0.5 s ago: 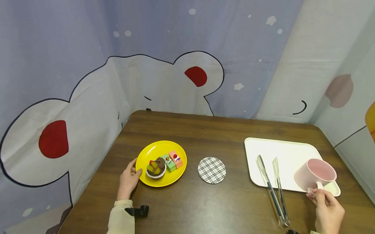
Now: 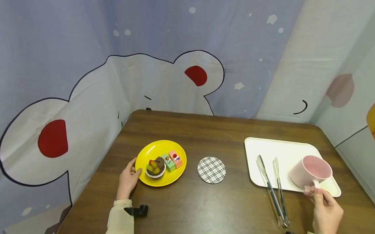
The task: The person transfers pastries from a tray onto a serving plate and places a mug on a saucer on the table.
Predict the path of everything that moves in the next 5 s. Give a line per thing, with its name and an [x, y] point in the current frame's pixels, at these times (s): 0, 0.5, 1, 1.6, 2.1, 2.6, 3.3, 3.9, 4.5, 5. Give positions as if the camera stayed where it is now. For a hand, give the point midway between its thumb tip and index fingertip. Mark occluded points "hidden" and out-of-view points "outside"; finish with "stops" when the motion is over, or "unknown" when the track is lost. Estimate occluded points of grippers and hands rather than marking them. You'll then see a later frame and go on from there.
pink mug: [311, 172] [302, 166] [288, 161] [265, 155] [244, 153] [224, 150] [214, 156] [212, 159] stops
right hand: [309, 185] [302, 180] [288, 176] [267, 172] [248, 168] [229, 165] [219, 167] [217, 169] [215, 172] [214, 172]

